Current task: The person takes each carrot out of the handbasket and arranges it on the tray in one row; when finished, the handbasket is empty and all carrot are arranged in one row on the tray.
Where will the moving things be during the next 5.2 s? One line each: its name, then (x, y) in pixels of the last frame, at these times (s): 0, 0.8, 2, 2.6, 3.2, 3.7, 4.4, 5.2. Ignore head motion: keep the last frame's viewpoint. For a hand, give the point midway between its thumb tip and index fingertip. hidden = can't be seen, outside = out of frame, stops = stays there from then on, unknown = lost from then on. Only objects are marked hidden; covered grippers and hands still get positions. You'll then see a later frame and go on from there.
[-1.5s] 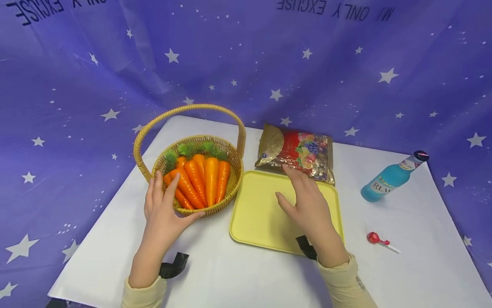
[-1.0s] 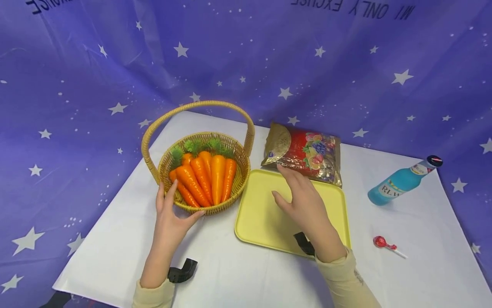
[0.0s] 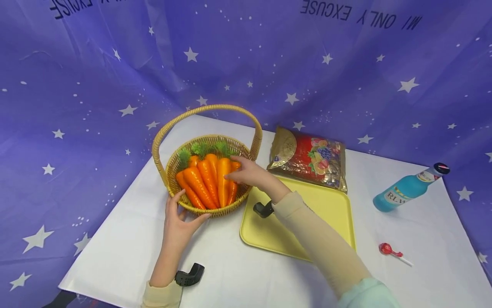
orange toy carrot: (224, 181) (217, 182) (267, 196) (264, 207) (255, 208) (253, 207) (258, 211) (258, 211)
right hand: (225, 167) (208, 169) (260, 182) (259, 194) (250, 193) (249, 191) (260, 180) (225, 176)

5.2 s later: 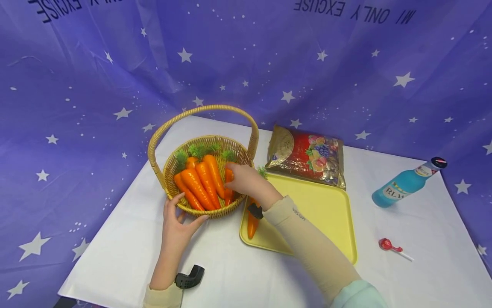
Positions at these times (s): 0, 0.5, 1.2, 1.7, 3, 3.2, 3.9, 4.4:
orange toy carrot: (228, 181) (223, 181) (221, 176) (229, 165) (272, 212) (271, 213) (277, 217) (277, 217)
right hand: (223, 177) (214, 180) (213, 172) (218, 164) (262, 206) (261, 206) (263, 195) (219, 182)

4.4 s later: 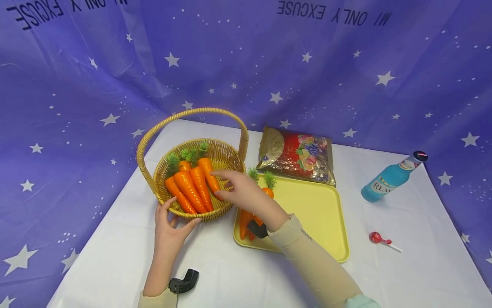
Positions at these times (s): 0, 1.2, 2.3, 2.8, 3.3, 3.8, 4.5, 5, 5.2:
orange toy carrot: (201, 187) (198, 178) (264, 194) (295, 214) (281, 214) (274, 212) (275, 212) stops
right hand: (210, 184) (188, 182) (257, 197) (287, 215) (272, 216) (266, 214) (268, 211) (261, 173) (237, 165)

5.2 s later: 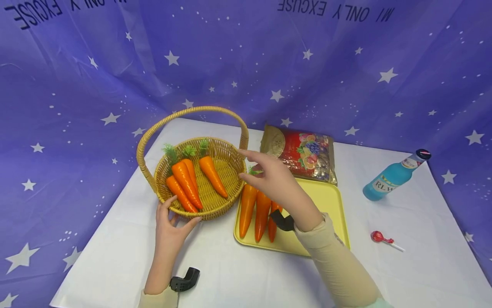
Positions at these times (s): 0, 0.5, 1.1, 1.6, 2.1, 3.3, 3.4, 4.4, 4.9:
orange toy carrot: (212, 175) (212, 175) (209, 173) (209, 171) (216, 168) (299, 208) (298, 213) (288, 213) (295, 217)
right hand: (237, 164) (206, 171) (204, 181) (200, 176) (207, 175) (292, 211) (291, 216) (280, 217) (269, 192)

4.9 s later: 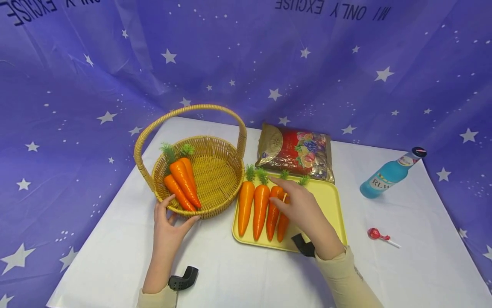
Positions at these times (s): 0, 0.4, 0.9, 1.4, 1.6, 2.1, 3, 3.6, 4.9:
orange toy carrot: (184, 182) (184, 182) (184, 182) (181, 183) (184, 180) (194, 174) (313, 208) (310, 217) (310, 216)
right hand: (267, 191) (209, 183) (183, 182) (172, 192) (175, 190) (185, 189) (303, 215) (302, 223) (283, 197)

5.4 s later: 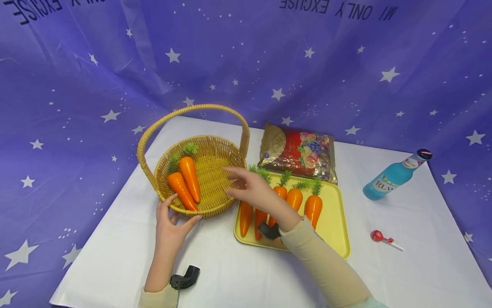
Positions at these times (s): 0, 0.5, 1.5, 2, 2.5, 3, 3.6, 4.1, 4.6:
orange toy carrot: (190, 178) (190, 178) (190, 177) (201, 170) (237, 179) (291, 200) (334, 218) (325, 215) (324, 215)
right hand: (222, 181) (193, 176) (182, 188) (192, 179) (230, 195) (287, 213) (327, 227) (316, 225) (314, 223)

